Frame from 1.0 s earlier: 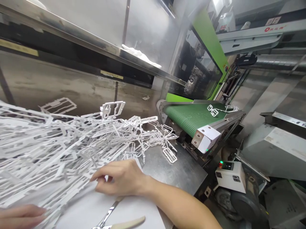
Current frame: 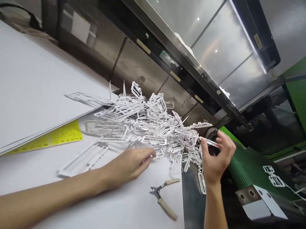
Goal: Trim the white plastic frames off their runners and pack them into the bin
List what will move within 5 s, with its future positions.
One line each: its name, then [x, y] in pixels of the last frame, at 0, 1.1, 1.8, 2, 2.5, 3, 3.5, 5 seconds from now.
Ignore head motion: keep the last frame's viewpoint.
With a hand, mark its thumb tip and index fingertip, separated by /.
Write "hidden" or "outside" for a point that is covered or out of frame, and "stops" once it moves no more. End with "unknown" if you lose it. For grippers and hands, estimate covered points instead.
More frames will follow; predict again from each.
beige-handled flush cutters: [163, 195] [163, 195] [163, 195] [163, 195] [163, 195] [163, 195] [163, 195] [165, 205]
white plastic frame: [195, 137] [196, 117] [171, 176] [166, 189] [160, 186] [154, 204] [161, 171] [161, 174]
white plastic frame: [211, 143] [210, 125] [216, 191] [209, 203] [210, 204] [190, 206] [201, 153] [194, 166]
curly white plastic runner: hidden hidden [195, 182] [189, 194] [185, 195] [176, 202] [184, 161] [180, 169]
left hand: [151, 157]/[152, 161] [149, 160]/[154, 163] [162, 152]/[164, 170] [165, 176]/[159, 184] [163, 175]/[154, 186] [158, 193]/[161, 188] [164, 171]/[158, 170] [161, 176]/[164, 169]
right hand: [203, 138]/[212, 131] [212, 122]/[210, 124] [225, 189]/[230, 186] [222, 196]/[223, 194] [226, 204]/[222, 201] [218, 194]/[220, 191] [189, 195]/[191, 187] outside/[168, 186]

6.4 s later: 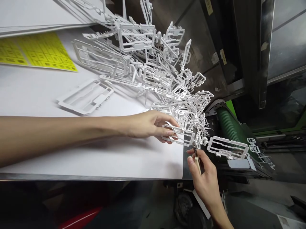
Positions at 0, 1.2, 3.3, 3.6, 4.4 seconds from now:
beige-handled flush cutters: [197, 159] [193, 158] [201, 147] [214, 154] [206, 161]
white plastic frame: [179, 135] [176, 136] [159, 136] [151, 138] [114, 151]
white plastic frame: [228, 148] hidden [200, 137] [201, 143] [177, 146]
curly white plastic runner: [201, 141] hidden [191, 147] [201, 159] [197, 156]
left hand: [176, 136]/[179, 132] [178, 140]/[178, 135] [158, 145]/[159, 143] [160, 140]/[152, 141] [185, 139]/[172, 140]
right hand: [190, 157]/[188, 154] [189, 155]/[185, 166] [192, 141]/[199, 147] [202, 147]/[209, 153] [204, 149]/[200, 155]

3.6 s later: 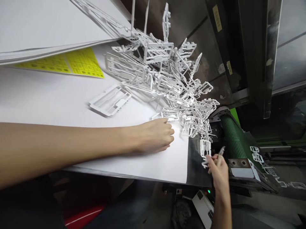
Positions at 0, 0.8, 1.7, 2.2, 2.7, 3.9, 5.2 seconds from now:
beige-handled flush cutters: [219, 159] [212, 165] [223, 161] [210, 170] [211, 173] [206, 174] [202, 171]
white plastic frame: [162, 140] [134, 150] stops
white plastic frame: [206, 148] [184, 149] [187, 145] [190, 144] [191, 144] [188, 148] [181, 152]
curly white plastic runner: [205, 163] [203, 159] [208, 149] [215, 150] [216, 152] [211, 157] [204, 154]
left hand: [168, 143]/[161, 143] [195, 143]/[181, 143] [185, 141]/[184, 137] [187, 139]/[186, 135] [186, 138]/[187, 135] [190, 149]/[199, 148] [186, 148]/[193, 147]
right hand: [206, 152]/[212, 158] [210, 154]/[205, 159] [222, 157]/[215, 159] [203, 164]/[201, 163] [203, 166]/[202, 162] [199, 167]/[200, 166] [195, 166]/[194, 166]

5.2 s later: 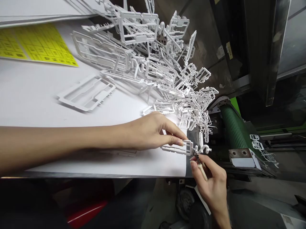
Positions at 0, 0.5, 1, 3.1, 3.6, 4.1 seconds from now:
beige-handled flush cutters: [201, 167] [206, 159] [190, 151] hidden hidden [220, 188]
white plastic frame: [178, 147] [173, 144] [159, 155] [159, 151] stops
pair of white plastic frames on a runner: hidden hidden hidden hidden [147, 11] [210, 144]
left hand: [182, 143]/[189, 142] [180, 139]/[181, 142] [158, 166]/[163, 151] [127, 80]/[122, 75] [157, 12]/[143, 2] [208, 168]/[172, 161]
right hand: [193, 162]/[192, 162] [195, 155]/[194, 162] [181, 152]/[182, 154] unknown

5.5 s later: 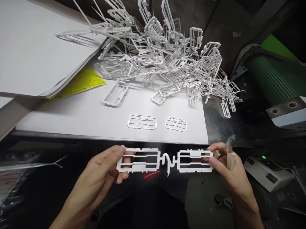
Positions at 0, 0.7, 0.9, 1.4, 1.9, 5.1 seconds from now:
beige-handled flush cutters: [228, 153] [212, 153] [213, 154] [211, 159] hidden [204, 91]
pair of white plastic frames on a runner: [168, 161] [161, 170] [160, 171] [167, 173] [169, 175] [207, 152]
left hand: [127, 149]/[130, 157] [124, 150]/[119, 163] [123, 149]/[112, 169] [125, 152]/[123, 165] [134, 151]/[134, 168] unknown
right hand: [206, 156]/[207, 150] [194, 162]/[195, 162] [194, 164]/[196, 164] [189, 169]/[195, 168] unknown

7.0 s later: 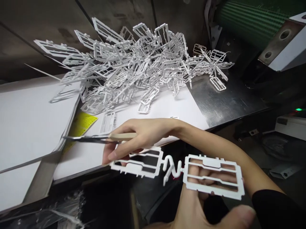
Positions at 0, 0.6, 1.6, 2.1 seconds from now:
beige-handled flush cutters: [105, 138] [137, 113] [130, 128] [200, 150]
pair of white plastic frames on a runner: [172, 167] [159, 163] [163, 164] [137, 158]
left hand: [243, 199]/[215, 162] [184, 174]/[180, 168] [146, 149]/[155, 149] [114, 157]/[126, 148]
right hand: [108, 165]/[111, 166] [137, 124]/[131, 125] [127, 134]/[129, 131] [178, 180]/[194, 148]

